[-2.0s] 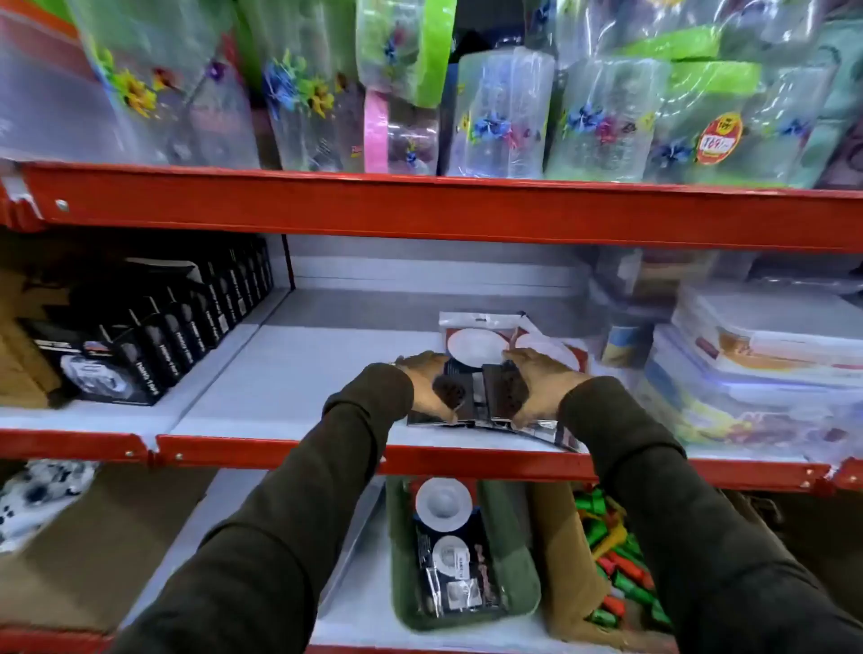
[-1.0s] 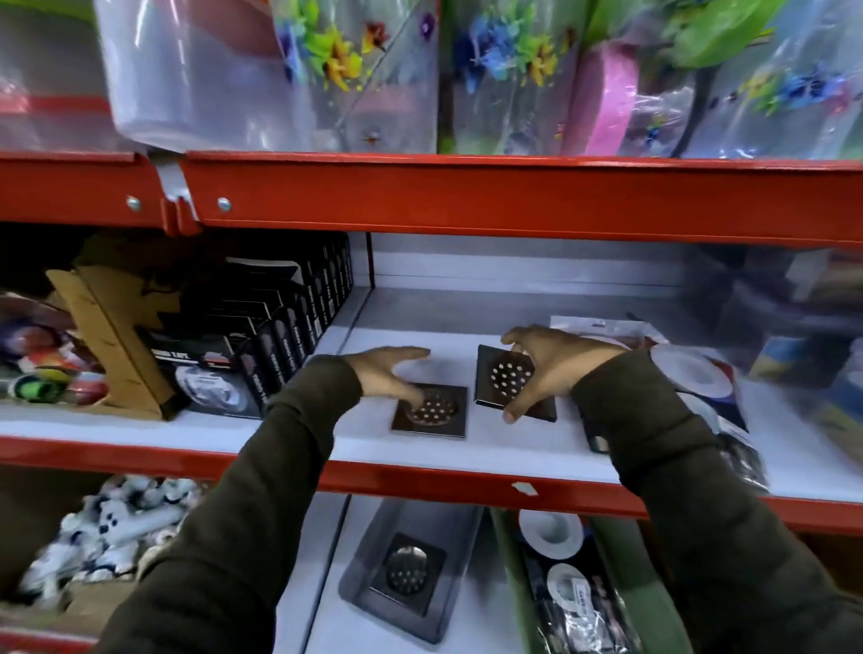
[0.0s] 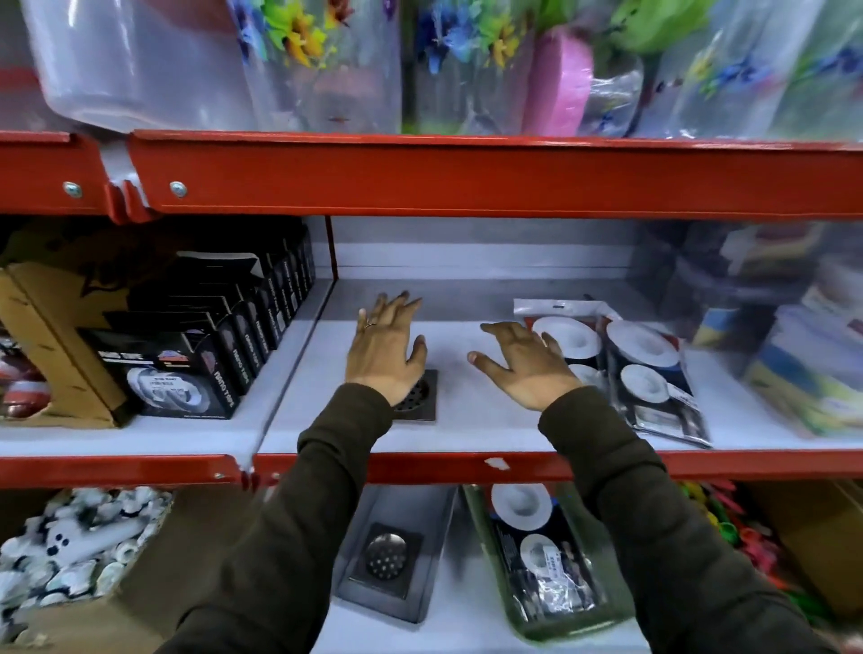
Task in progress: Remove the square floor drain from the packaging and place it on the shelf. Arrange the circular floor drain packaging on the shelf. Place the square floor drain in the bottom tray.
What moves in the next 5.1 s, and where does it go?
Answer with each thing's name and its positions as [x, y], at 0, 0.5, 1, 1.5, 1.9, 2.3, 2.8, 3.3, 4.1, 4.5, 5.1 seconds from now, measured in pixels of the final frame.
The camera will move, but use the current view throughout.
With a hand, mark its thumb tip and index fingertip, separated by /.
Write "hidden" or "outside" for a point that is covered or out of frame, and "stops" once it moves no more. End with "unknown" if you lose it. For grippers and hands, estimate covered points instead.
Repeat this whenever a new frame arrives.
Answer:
square metal floor drain: [417, 395] [417, 395] [417, 395] [417, 395] [417, 395] [417, 395] [417, 395] [417, 395] [417, 395] [408, 391] [418, 513]
square metal floor drain: [415, 391] [415, 391] [415, 391] [415, 391] [415, 391] [415, 391] [392, 393] [397, 527] [351, 544] [351, 568] [351, 568]
packet of white circular drains: [650, 378] [648, 374] [577, 361] [616, 374] [631, 376] stops
left hand: [419, 336]/[416, 295] [616, 383]/[597, 385] [563, 406]/[543, 395] [601, 420]/[587, 403] [623, 425]/[609, 414] [497, 399]/[480, 371] [344, 410]/[334, 356] stops
right hand: [473, 353]/[485, 326] [673, 395]/[698, 383] [618, 401]/[626, 364] [661, 417]/[657, 392] [684, 422]/[675, 396] [560, 400]/[557, 355] [396, 430]/[399, 388] [396, 603]/[396, 504] [317, 536]/[346, 539] [385, 442]/[408, 395] [387, 582]/[415, 538]

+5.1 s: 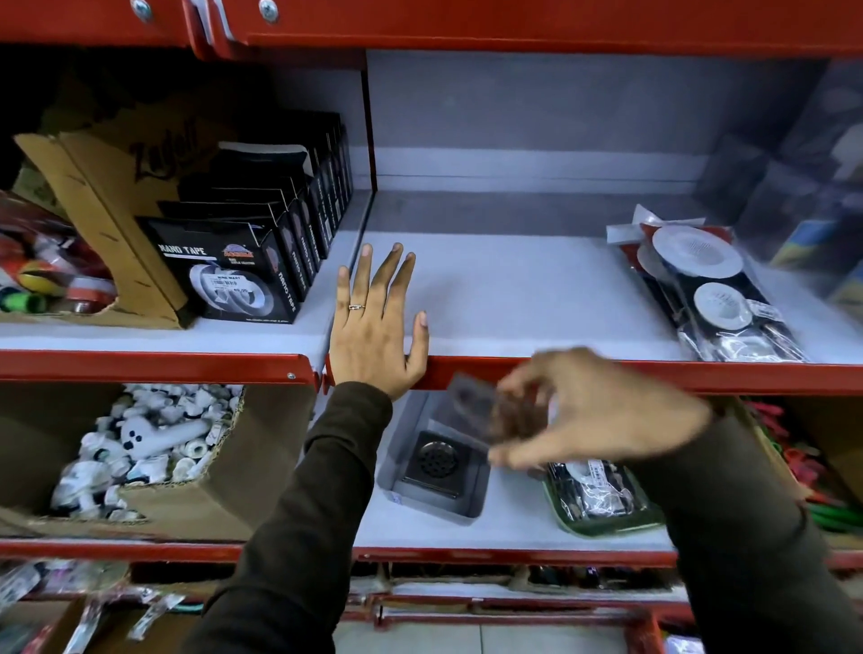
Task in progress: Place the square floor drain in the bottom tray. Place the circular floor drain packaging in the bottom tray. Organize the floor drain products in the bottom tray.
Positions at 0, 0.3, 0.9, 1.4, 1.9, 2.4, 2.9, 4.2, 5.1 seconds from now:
square metal floor drain: [496, 415] [441, 452] [432, 461] [432, 461] [432, 461] [432, 461] [432, 461] [432, 461] [439, 464]
packet of white circular drains: hidden hidden hidden hidden hidden [732, 299] [732, 299] [691, 537] [626, 471]
packet of white circular drains: [716, 291] [716, 291] [716, 291] [716, 291] [862, 341] [714, 522] outside outside hidden
left hand: [417, 314]/[401, 253] [418, 314]/[404, 255] [421, 316]/[410, 268] [656, 304]/[633, 319] [777, 394]/[767, 380] [638, 569]/[629, 551] [701, 410]/[694, 416] [680, 609]/[669, 593] [435, 414]/[439, 434]
right hand: [500, 468]/[511, 434] [436, 485]/[457, 445] [461, 439]/[475, 436] [780, 322]/[799, 323] outside/[853, 353] [724, 555]/[699, 535] [820, 393]/[814, 374] [781, 621]/[729, 585] [497, 440]/[493, 437]

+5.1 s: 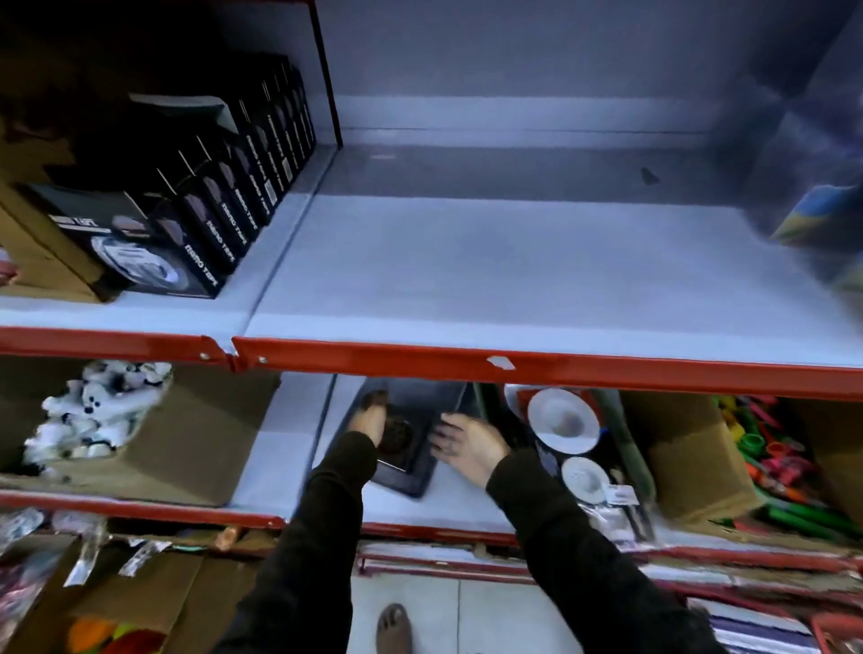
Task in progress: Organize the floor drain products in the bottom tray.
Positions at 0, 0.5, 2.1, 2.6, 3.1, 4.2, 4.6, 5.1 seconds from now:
packet of white circular drains: [577, 458] [577, 458] [577, 458] [577, 463] [552, 438] [547, 446] [550, 447] [544, 439]
left hand: [385, 392]/[393, 411] [381, 408]/[386, 417] [419, 413]/[408, 408] [571, 486]/[543, 471] [530, 465]/[502, 437] [514, 368]/[511, 387] [527, 416]/[502, 433] [475, 473]/[453, 437]
right hand: [441, 423]/[436, 420] [408, 420]/[390, 426] [404, 449]/[415, 420] [605, 483]/[619, 449] [580, 458]/[591, 405] [577, 391]/[576, 396] [589, 450]/[585, 461] [579, 489]/[574, 453]

